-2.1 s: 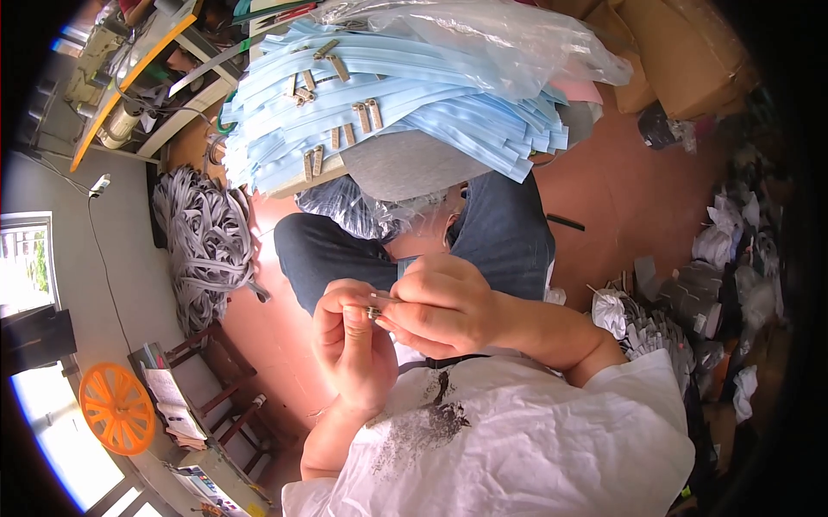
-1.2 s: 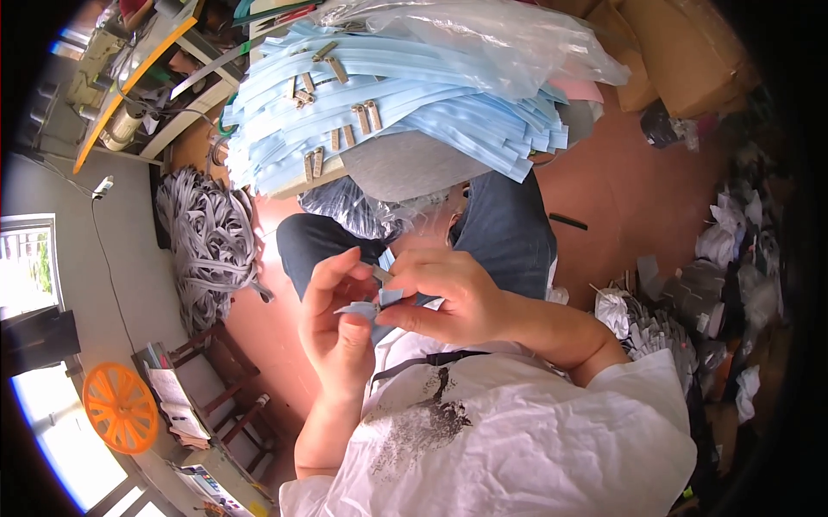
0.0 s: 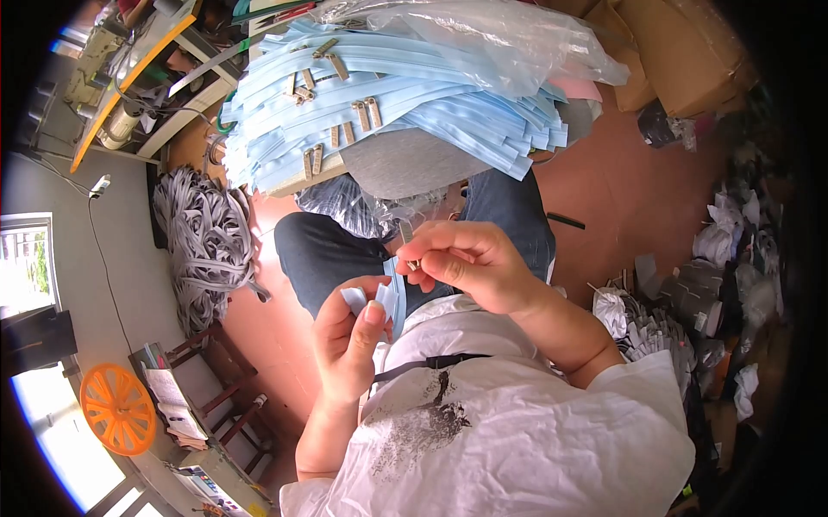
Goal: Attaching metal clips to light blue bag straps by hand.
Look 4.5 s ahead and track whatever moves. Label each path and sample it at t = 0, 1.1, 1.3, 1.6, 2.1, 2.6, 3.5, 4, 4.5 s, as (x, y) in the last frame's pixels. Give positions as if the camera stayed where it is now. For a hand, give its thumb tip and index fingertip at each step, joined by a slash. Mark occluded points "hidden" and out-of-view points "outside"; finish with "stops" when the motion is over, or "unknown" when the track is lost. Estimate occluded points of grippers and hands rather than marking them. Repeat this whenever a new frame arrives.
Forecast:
light blue zipper strap: (391, 297) (392, 305) (391, 306) (394, 309) (401, 316) (410, 321) (412, 320) (401, 313) (396, 313)
metal clip with rectangular pull tab: (414, 265) (416, 255) (415, 254) (413, 270) (402, 279) (406, 287) (392, 292) (380, 286) (378, 287)
left hand: (367, 302)/(378, 287) (369, 295)/(381, 285) (367, 297)/(380, 287) (373, 301)/(389, 289) (386, 306)/(396, 300) (396, 310)/(398, 305) (400, 311)/(396, 315) (389, 309)/(389, 307) (373, 301)/(380, 285)
right hand: (428, 269)/(402, 249) (428, 255)/(411, 246) (425, 257)/(411, 250) (420, 270)/(405, 266) (409, 285)/(400, 272) (422, 293)/(408, 280) (415, 292)/(384, 256) (405, 292)/(387, 256) (403, 283)/(404, 250)

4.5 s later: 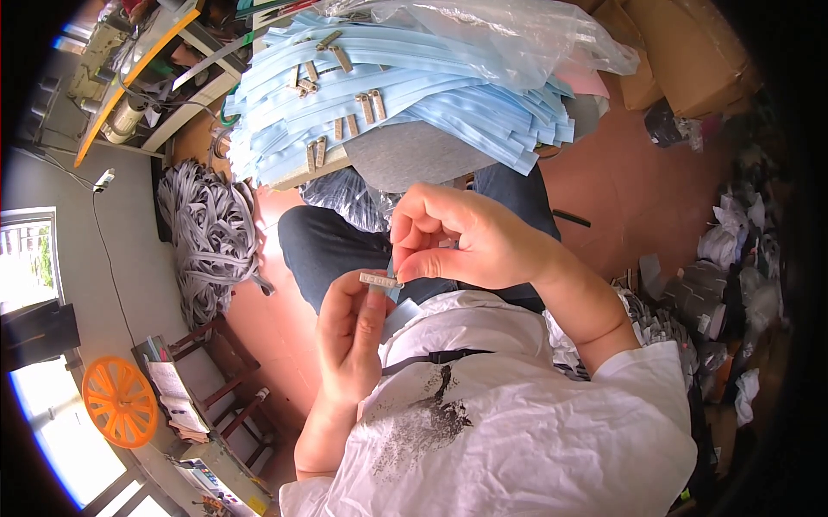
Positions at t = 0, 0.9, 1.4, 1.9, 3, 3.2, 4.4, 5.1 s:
light blue zipper strap: (399, 308) (398, 295) (380, 277) (378, 278) (377, 278) (379, 274) (374, 269) (389, 269)
metal clip with rectangular pull tab: (380, 280) (385, 302) (390, 304) (390, 303) (387, 308) (384, 305) (389, 299) (374, 284)
left hand: (376, 295)/(383, 279) (387, 306)/(373, 295) (385, 308)/(376, 296) (384, 307)/(376, 296) (389, 310)/(374, 301) (386, 306)/(375, 297) (379, 310)/(378, 291) (364, 287)/(364, 271)
right hand: (406, 277)/(408, 243) (407, 284)/(393, 248) (407, 282)/(393, 254) (401, 285)/(392, 263) (399, 287)/(397, 274) (398, 285)/(400, 274) (399, 274)/(400, 257) (402, 292)/(396, 267)

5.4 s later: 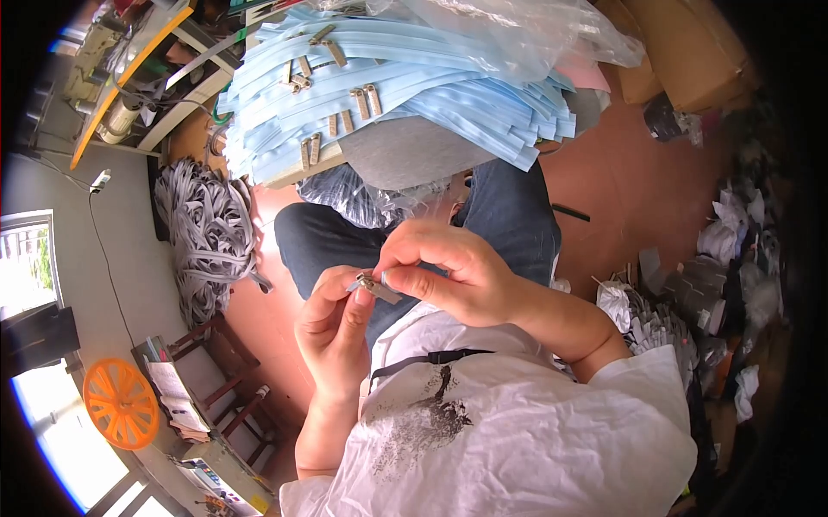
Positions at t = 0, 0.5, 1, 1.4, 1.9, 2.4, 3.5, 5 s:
metal clip with rectangular pull tab: (376, 287) (361, 290) (361, 291) (365, 292) (369, 306) (370, 312) (393, 332) (401, 334)
left hand: (364, 299)/(366, 280) (356, 300)/(349, 282) (352, 296)/(351, 286) (357, 294)/(357, 288) (368, 306)/(361, 302) (367, 305)/(360, 303) (387, 327)/(382, 323) (391, 329)/(394, 318)
right hand: (393, 286)/(391, 279) (388, 284)/(386, 278) (386, 293)/(383, 283) (394, 291)/(386, 281) (393, 305)/(390, 291) (398, 301)/(395, 293) (404, 327)/(404, 315) (410, 322)/(410, 316)

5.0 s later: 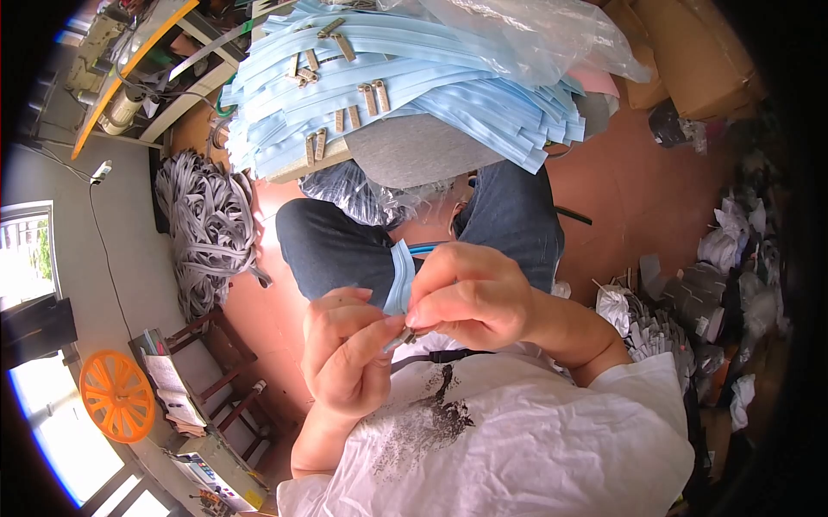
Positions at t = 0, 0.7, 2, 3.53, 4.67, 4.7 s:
metal clip with rectangular pull tab: (405, 336) (405, 337) (392, 324) (383, 331) stops
left hand: (395, 331)/(398, 319) (393, 333)/(388, 325) (386, 325)/(385, 320) (386, 326)/(373, 325) stops
right hand: (415, 324)/(415, 318) (421, 323)/(403, 322) (410, 322)/(400, 303) (407, 325)/(393, 311) stops

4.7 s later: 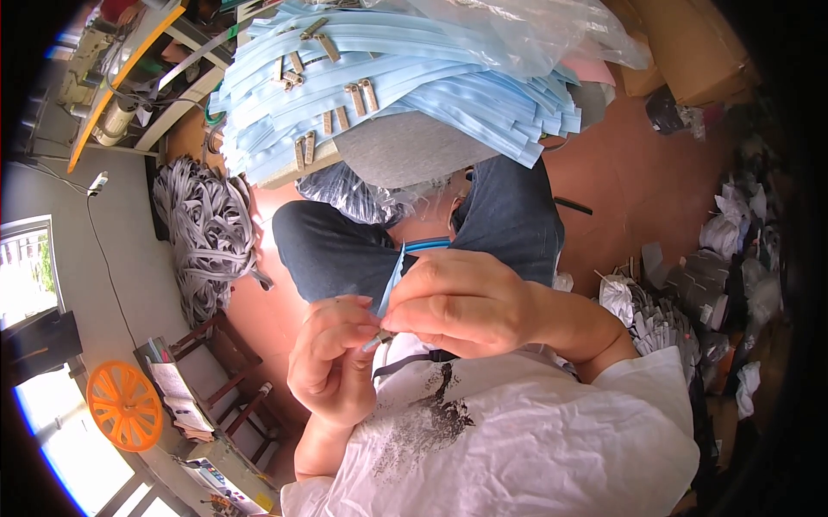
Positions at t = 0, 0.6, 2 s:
light blue zipper strap: (389, 287) (374, 284) (357, 275)
metal clip with rectangular pull tab: (383, 336) (382, 318) (389, 323)
left hand: (383, 333)/(369, 332) (378, 325)/(365, 316) (393, 334)/(383, 342)

